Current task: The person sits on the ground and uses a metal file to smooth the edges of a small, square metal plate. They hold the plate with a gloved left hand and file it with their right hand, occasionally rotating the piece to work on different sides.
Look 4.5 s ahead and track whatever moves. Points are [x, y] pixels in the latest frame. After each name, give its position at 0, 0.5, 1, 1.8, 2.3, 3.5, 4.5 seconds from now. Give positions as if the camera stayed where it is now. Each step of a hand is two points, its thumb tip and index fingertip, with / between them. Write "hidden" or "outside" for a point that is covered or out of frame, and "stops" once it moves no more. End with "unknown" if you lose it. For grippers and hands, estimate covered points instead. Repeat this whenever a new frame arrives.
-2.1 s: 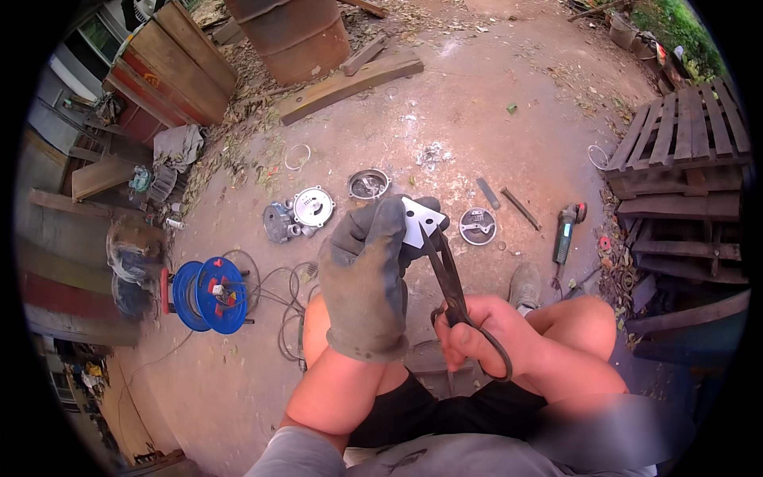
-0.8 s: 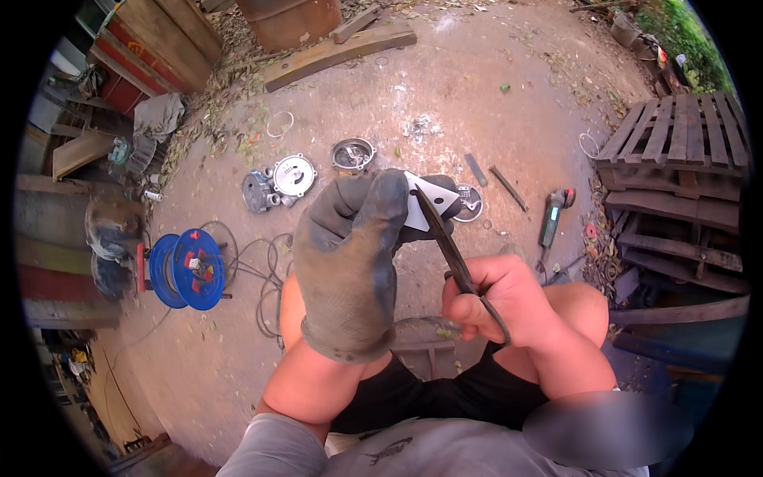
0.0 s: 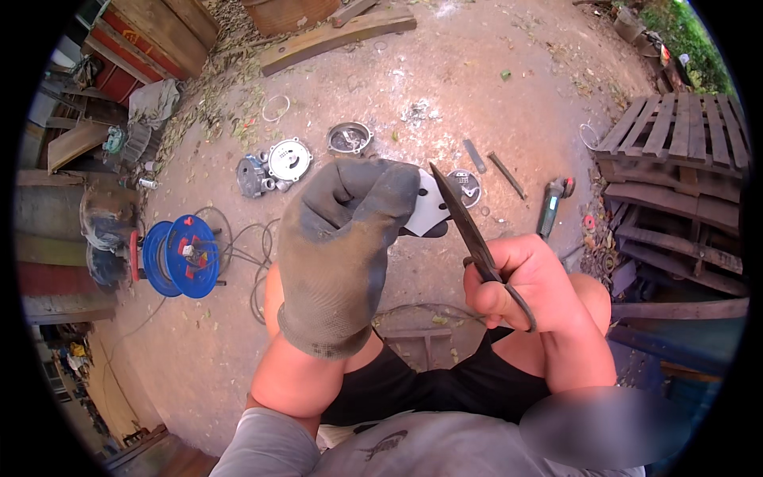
small white plate with holes: [423, 203] [402, 199] [400, 222] [406, 210] [401, 244] [393, 294] [449, 230]
dark metal scissors: [479, 253] [466, 263] [466, 268] [471, 268] [469, 284] [476, 310] [510, 217]
left hand: [394, 175]/[405, 185] [379, 168]/[389, 173] [383, 178]/[390, 184] [374, 177]/[404, 185] [382, 212]/[395, 226] [406, 279]/[392, 274] [435, 218]/[441, 209]
right hand: [459, 299]/[476, 302] [469, 295]/[475, 319] [471, 307]/[478, 324] [476, 307]/[468, 321] [472, 328]/[474, 332] [477, 339]/[495, 343] [462, 262]/[481, 244]

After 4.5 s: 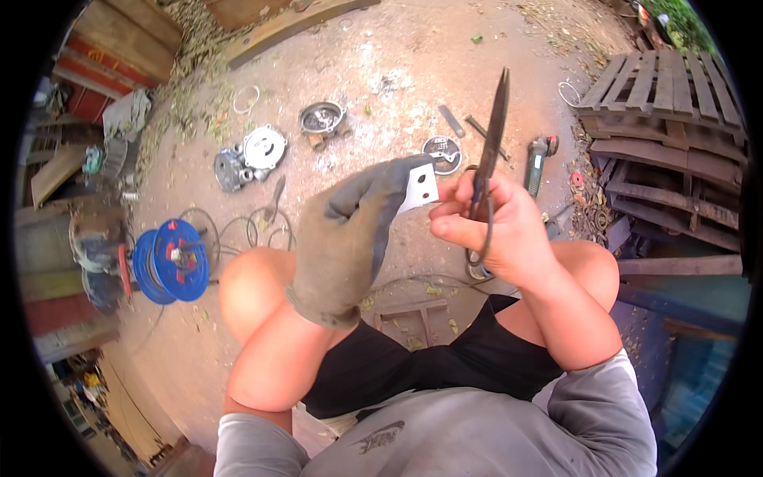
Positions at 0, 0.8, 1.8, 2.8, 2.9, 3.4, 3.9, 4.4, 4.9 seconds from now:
small white plate with holes: [418, 187] [429, 178] [451, 124] [437, 145] stops
dark metal scissors: [486, 167] [498, 132] [463, 102] [443, 133] [442, 133] [453, 134] stops
left hand: [400, 175]/[408, 166] [403, 161]/[407, 160] [449, 118]/[447, 125] [421, 161]/[431, 150] stops
right hand: [439, 221]/[459, 200] [451, 175]/[461, 155] [455, 120]/[457, 119] [443, 145]/[448, 142] [442, 145]/[448, 142] [446, 150]/[456, 149] stops

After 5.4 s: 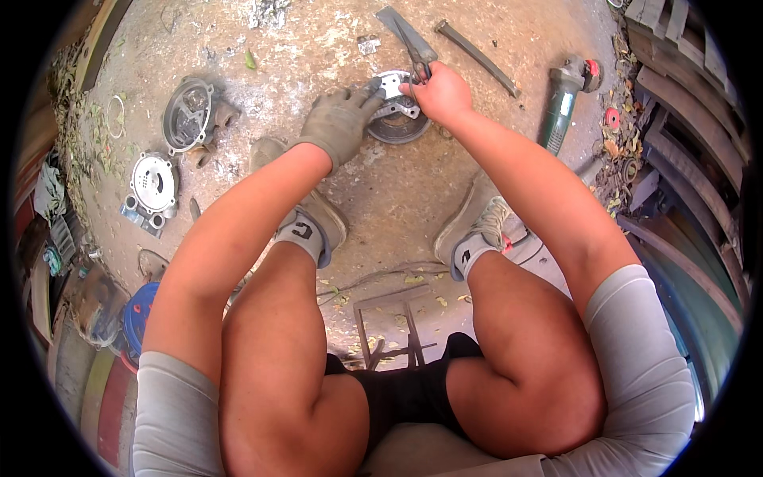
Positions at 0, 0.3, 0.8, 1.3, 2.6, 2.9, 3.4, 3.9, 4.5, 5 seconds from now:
dark metal scissors: [415, 58] [417, 58] [417, 58] [415, 58] [420, 136] [421, 137] [419, 131] stops
left hand: [363, 122]/[378, 94] [363, 121]/[378, 93] [364, 122]/[380, 94] [364, 118]/[381, 91] [368, 98]/[382, 83] stops
right hand: [403, 90]/[424, 80] [404, 90]/[425, 80] [404, 90]/[425, 80] [403, 89]/[424, 80] [412, 126]/[420, 161] [412, 127]/[420, 162] [412, 125]/[419, 159] [406, 130]/[412, 162] stops

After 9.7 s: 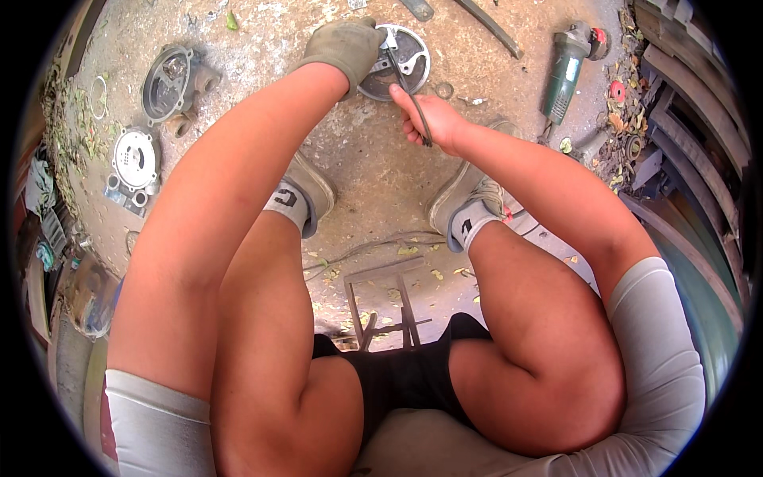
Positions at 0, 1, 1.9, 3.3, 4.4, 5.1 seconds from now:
dark metal scissors: [408, 91] [405, 94] [404, 93] [399, 95] [427, 116] hidden
right hand: [393, 86]/[401, 126] [387, 90]/[402, 129] [387, 87]/[400, 127] [382, 91]/[397, 133] [411, 109]/[418, 145] unknown

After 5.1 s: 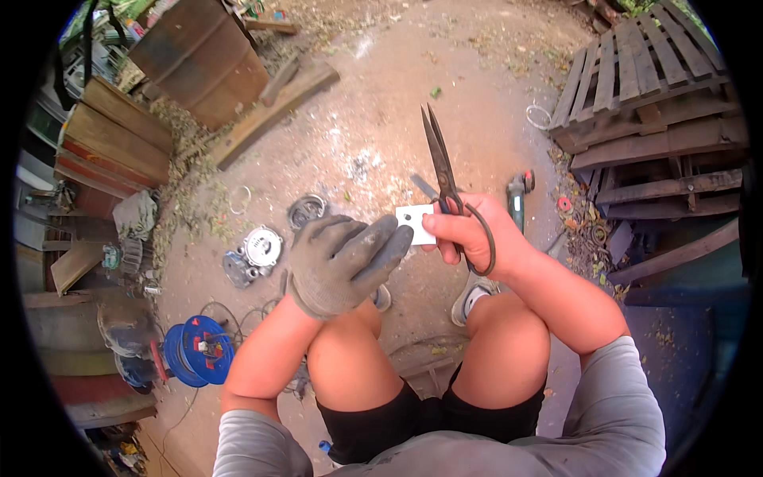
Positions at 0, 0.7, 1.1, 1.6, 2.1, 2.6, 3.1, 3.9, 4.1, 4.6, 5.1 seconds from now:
small white plate with holes: [415, 224] [288, 340] [253, 277] [278, 276] [277, 281] [279, 284] [276, 287] [282, 290] [280, 292] [280, 292] [274, 289]
dark metal scissors: [448, 191] [367, 306] [358, 328] [370, 326] [376, 324] [377, 324] [376, 323] [370, 320] [372, 320] [373, 323] [374, 329]
left hand: [377, 251]/[399, 236] [254, 332]/[264, 323] [224, 279]/[235, 267] [242, 277]/[256, 267] [245, 279]/[260, 270] [244, 283]/[261, 274] [244, 288]/[260, 277] [251, 289]/[264, 279] [250, 292]/[261, 282] [249, 292]/[264, 284] [242, 291]/[256, 278]
right hand: [424, 216]/[430, 233] [315, 337]/[334, 332] [339, 356]/[356, 349] [347, 354]/[369, 351] [355, 355]/[376, 352] [355, 355]/[375, 350] [353, 357]/[374, 350] [348, 355]/[368, 348] [350, 354]/[369, 348] [350, 358]/[371, 349] [352, 362]/[378, 355]

